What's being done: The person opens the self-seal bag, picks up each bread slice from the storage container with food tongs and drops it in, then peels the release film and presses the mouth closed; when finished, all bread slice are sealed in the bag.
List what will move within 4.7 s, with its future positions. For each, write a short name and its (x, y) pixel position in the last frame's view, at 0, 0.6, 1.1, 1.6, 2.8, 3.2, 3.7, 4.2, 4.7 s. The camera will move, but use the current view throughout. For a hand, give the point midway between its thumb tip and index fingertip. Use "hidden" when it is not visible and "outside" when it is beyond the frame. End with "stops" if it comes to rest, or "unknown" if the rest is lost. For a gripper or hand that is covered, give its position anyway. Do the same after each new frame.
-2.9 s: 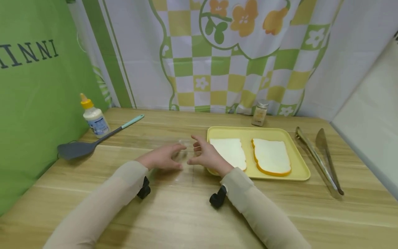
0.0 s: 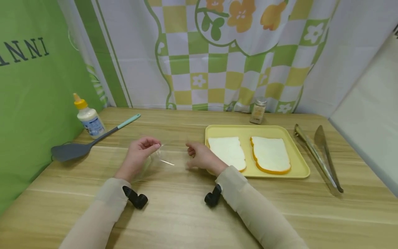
metal food tongs: (320, 158) (320, 158) (320, 158) (321, 158) (281, 150) (272, 155) (268, 153) (264, 147) (234, 156)
white bread slice with orange crust: (228, 153) (228, 153) (228, 153) (228, 153) (228, 153) (228, 153) (228, 153) (225, 151) (218, 146)
right hand: (189, 154) (253, 144) (326, 150) (324, 160) (290, 154) (278, 159) (274, 157) (271, 150) (241, 160)

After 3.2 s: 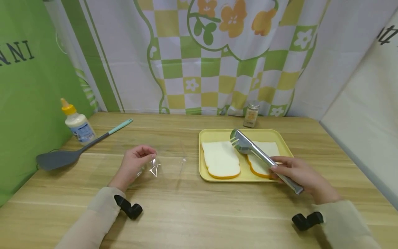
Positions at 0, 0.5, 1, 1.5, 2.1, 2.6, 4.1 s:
metal food tongs: (265, 159) (261, 157) (258, 151) (228, 161) (222, 168) (243, 153) (261, 158)
white bread slice with orange crust: (221, 160) (221, 160) (219, 156) (211, 151) (210, 150) (218, 144) (223, 144)
left hand: (159, 153) (160, 153) (161, 154) (162, 154) (162, 154) (164, 152) (182, 162)
right hand: (272, 162) (267, 160) (264, 154) (235, 165) (229, 178) (254, 159) (271, 168)

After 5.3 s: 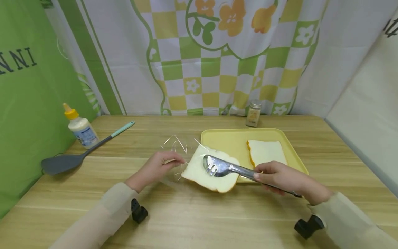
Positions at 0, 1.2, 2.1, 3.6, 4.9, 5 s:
clear plastic self-seal bag: (168, 159) (178, 169) (183, 170) (195, 159) stops
metal food tongs: (246, 174) (226, 178) (226, 178) (217, 168) stops
white bread slice with orange crust: (211, 169) (194, 178) (191, 177) (184, 158) stops
left hand: (186, 163) (200, 160) (189, 159) (203, 151) stops
right hand: (256, 178) (234, 182) (234, 183) (222, 172) stops

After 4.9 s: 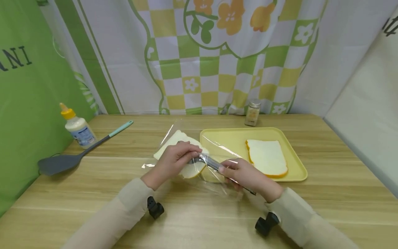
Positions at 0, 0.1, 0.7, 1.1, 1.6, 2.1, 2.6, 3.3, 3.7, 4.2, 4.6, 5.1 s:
clear plastic self-seal bag: (194, 160) (194, 161) (196, 163) (200, 168) (202, 173) (193, 164) (197, 169) (193, 172) (193, 167) (188, 161) stops
metal food tongs: (215, 165) (215, 165) (212, 166) (211, 164) (211, 166) (214, 161) (229, 167) (219, 163) (228, 163) (274, 156) (313, 155) (310, 152)
white bread slice with orange crust: (182, 154) (182, 155) (179, 155) (182, 158) (184, 165) (180, 168) (176, 170) (167, 165) (171, 166) (168, 165) stops
left hand: (202, 153) (201, 153) (205, 157) (204, 156) (192, 158) (180, 151) (183, 152) (203, 162) (195, 154) (181, 143) stops
right hand: (221, 171) (221, 171) (218, 171) (217, 170) (217, 171) (221, 164) (236, 169) (225, 167) (235, 167) (282, 163) (318, 162) (312, 158)

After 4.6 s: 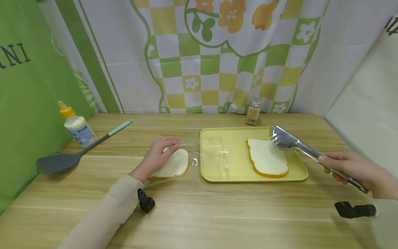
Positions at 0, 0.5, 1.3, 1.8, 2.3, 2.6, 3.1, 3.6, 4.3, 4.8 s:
metal food tongs: (314, 155) (312, 152) (305, 146) (282, 153) (280, 170) (283, 162) (289, 170) (279, 182) (260, 175) (264, 176)
white bread slice with orange crust: (267, 158) (267, 158) (267, 151) (261, 150) (258, 147) (259, 138) (251, 149) (236, 169) (222, 167) (224, 169)
left hand: (183, 144) (181, 142) (181, 142) (182, 140) (181, 141) (184, 142) (185, 144) (186, 147) (189, 149) (189, 148)
right hand: (319, 161) (313, 157) (308, 154) (288, 163) (287, 180) (293, 172) (299, 179) (288, 188) (269, 179) (274, 181)

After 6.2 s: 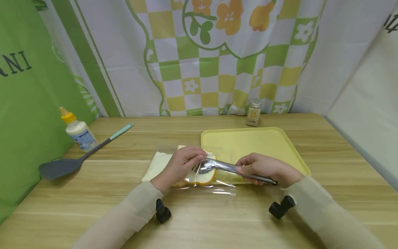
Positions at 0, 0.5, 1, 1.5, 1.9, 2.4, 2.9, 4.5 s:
clear plastic self-seal bag: (190, 169) (192, 170) (195, 171) stops
metal food tongs: (233, 169) (223, 169) (211, 168) (213, 168) (214, 168) (215, 167) (223, 170) (302, 167)
white bread slice with orange crust: (194, 167) (180, 167) (174, 167) (176, 168) stops
left hand: (208, 156) (208, 155) (212, 156) (211, 158) (207, 165) (206, 167) (207, 167) (201, 165)
right hand: (238, 172) (230, 172) (218, 170) (218, 170) (220, 171) (220, 171) (230, 174) (311, 173)

